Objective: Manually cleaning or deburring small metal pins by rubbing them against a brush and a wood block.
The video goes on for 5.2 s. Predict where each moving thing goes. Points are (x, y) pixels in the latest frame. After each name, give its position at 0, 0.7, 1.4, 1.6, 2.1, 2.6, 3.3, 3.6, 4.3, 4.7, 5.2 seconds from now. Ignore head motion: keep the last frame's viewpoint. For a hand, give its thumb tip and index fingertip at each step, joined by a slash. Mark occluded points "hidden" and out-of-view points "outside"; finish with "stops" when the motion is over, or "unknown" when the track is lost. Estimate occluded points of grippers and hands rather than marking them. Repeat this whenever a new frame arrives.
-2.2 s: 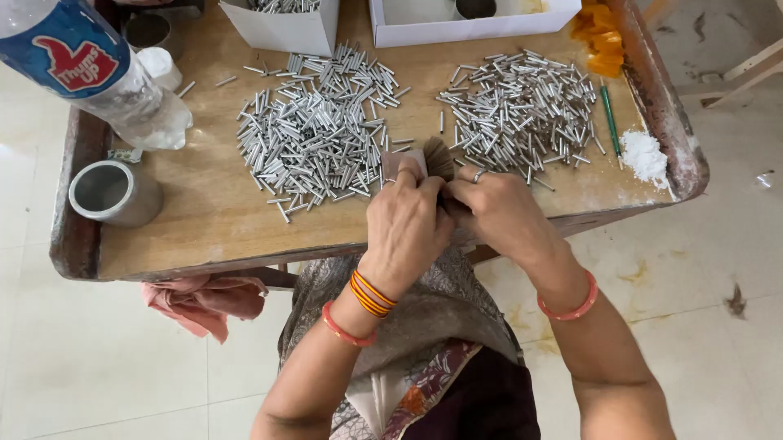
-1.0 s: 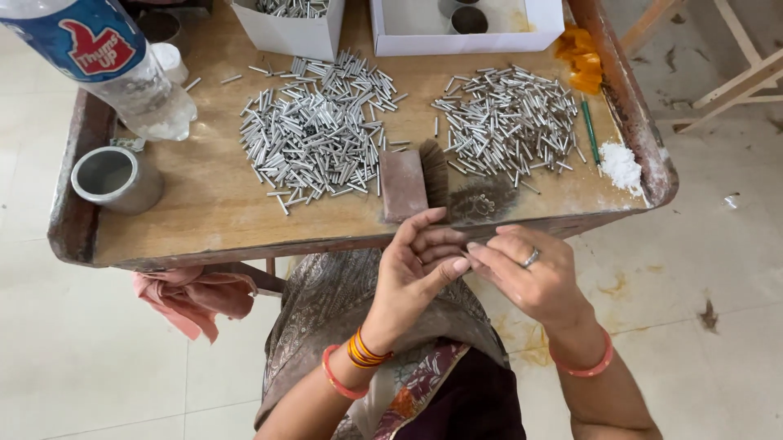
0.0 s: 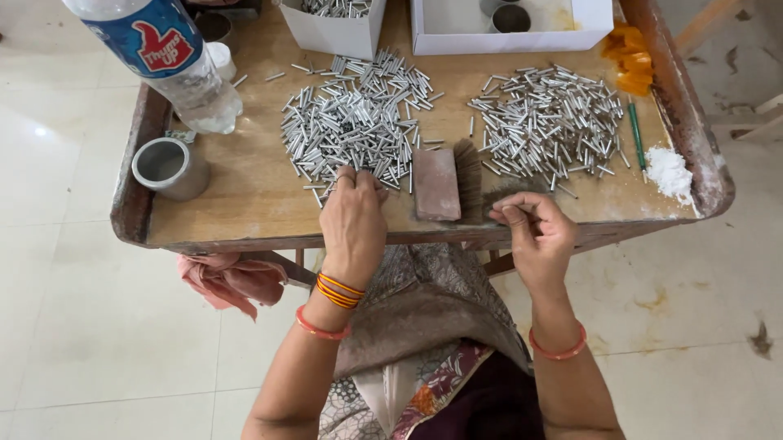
small silver metal pin: hidden (462, 253) (449, 252) (445, 255) (445, 257) (443, 248) hidden hidden hidden hidden hidden
left hand: (379, 192)/(374, 193) (455, 258)/(417, 222) (439, 255)/(401, 233) (436, 258)/(394, 228) (434, 258)/(394, 230) (436, 252)/(404, 224) (480, 207)/(479, 159) (469, 206)/(472, 176) (474, 210)/(472, 191) (471, 239)/(459, 202) (475, 255)/(455, 219)
right hand: (508, 205)/(507, 202) (476, 251)/(475, 248) (458, 263)/(460, 249) (453, 264)/(454, 252) (457, 273)/(453, 242) (453, 266)/(460, 235) (534, 183)/(533, 138) (487, 207)/(482, 193) (513, 205)/(519, 194) (511, 220)/(518, 208) (489, 263)/(493, 255)

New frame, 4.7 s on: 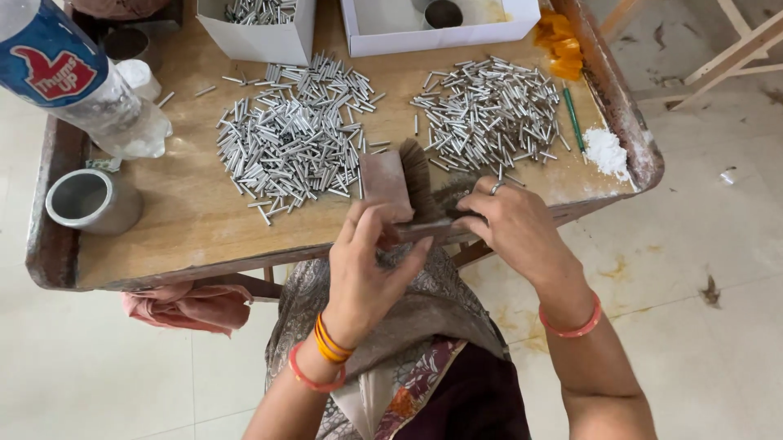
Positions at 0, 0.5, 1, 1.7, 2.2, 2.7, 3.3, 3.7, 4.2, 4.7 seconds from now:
small silver metal pin: hidden hidden hidden (421, 256) (416, 257) (400, 256) (396, 262) (396, 265) (403, 261) (408, 267)
left hand: (421, 247)/(404, 212) (427, 264)/(404, 228) (368, 242)/(368, 230) (412, 264)/(409, 251) (406, 262)/(361, 236) (391, 257)/(350, 239) (388, 268)/(344, 243) (387, 270)/(344, 247) (394, 265)/(405, 257) (402, 266)/(412, 264)
right hand: (461, 222)/(466, 210) (442, 271)/(443, 263) (448, 236)/(446, 233) (439, 254)/(436, 249) (429, 255)/(432, 251) (406, 267)/(407, 253) (411, 270)/(403, 261) (405, 272)/(404, 263) (428, 254)/(421, 231) (420, 258)/(425, 255)

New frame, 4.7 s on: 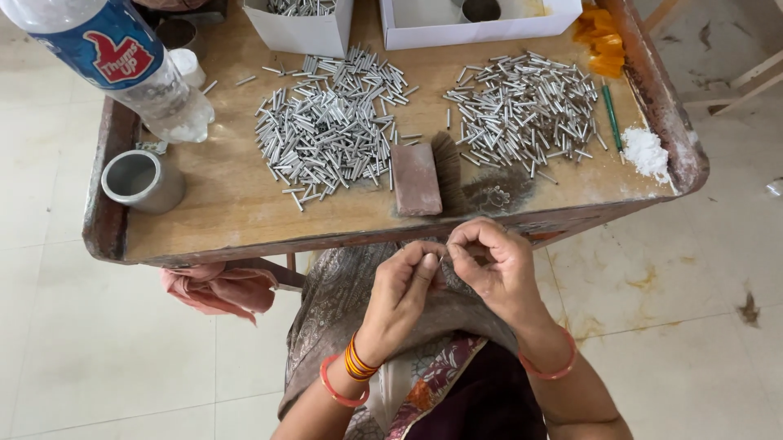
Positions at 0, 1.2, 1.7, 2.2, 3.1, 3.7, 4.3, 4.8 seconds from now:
small silver metal pin: (440, 259) (419, 251) (433, 259) (430, 269) (434, 252) hidden hidden hidden
left hand: (435, 257)/(445, 256) (411, 253)/(413, 241) (426, 261)/(411, 240) (428, 268)/(399, 251) (430, 256)/(407, 247) (465, 220)/(448, 164) (463, 219)/(439, 166) (474, 232)/(483, 118)
right hand: (453, 250)/(458, 248) (459, 211)/(471, 210) (438, 265)/(441, 253) (442, 281)/(440, 268) (457, 266)/(445, 244) (489, 202)/(494, 159) (466, 178)/(461, 149) (491, 159)/(479, 134)

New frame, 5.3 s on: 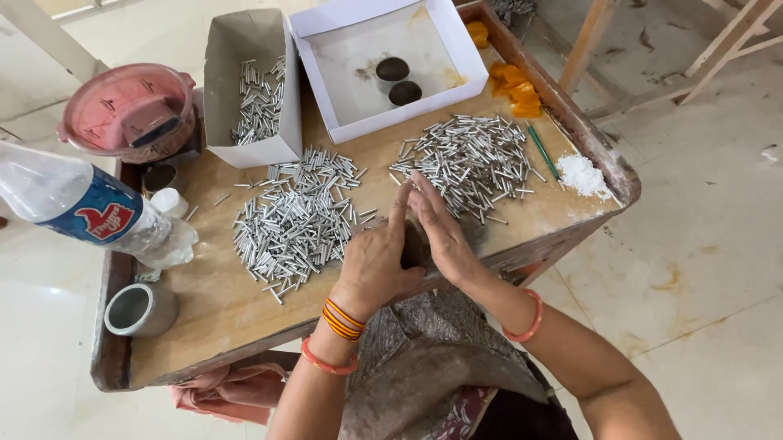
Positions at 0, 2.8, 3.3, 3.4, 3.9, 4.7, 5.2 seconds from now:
right hand: (429, 203)/(416, 173) (510, 367)/(519, 380) (442, 317)/(451, 289) (400, 322)/(404, 255) (381, 285)/(362, 230) (391, 236)/(377, 206) (360, 279)/(367, 235)

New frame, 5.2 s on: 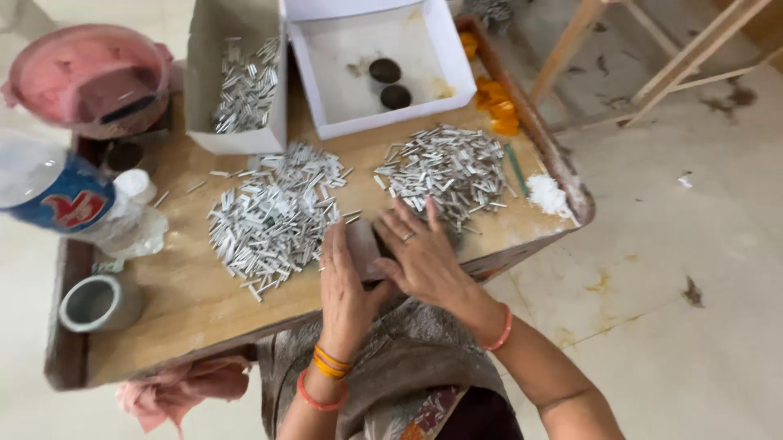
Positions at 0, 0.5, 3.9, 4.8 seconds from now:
left hand: (389, 279)/(337, 220) (402, 280)/(342, 226) outside (359, 281)/(340, 247)
right hand: (375, 258)/(377, 214) (417, 251)/(404, 205) (401, 247)/(389, 225) (385, 256)/(382, 233)

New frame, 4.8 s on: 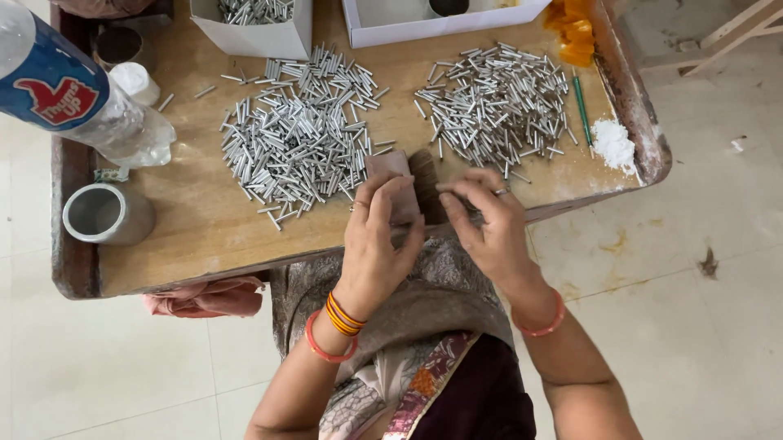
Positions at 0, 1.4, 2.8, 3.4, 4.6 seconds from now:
left hand: (418, 221)/(406, 179) (425, 234)/(412, 189) (347, 212)/(345, 201) (361, 209)/(362, 200) (354, 210)/(350, 204)
right hand: (456, 196)/(453, 170) (464, 228)/(466, 206) (473, 209)/(473, 208) (473, 204)/(472, 201) (473, 200)/(473, 197)

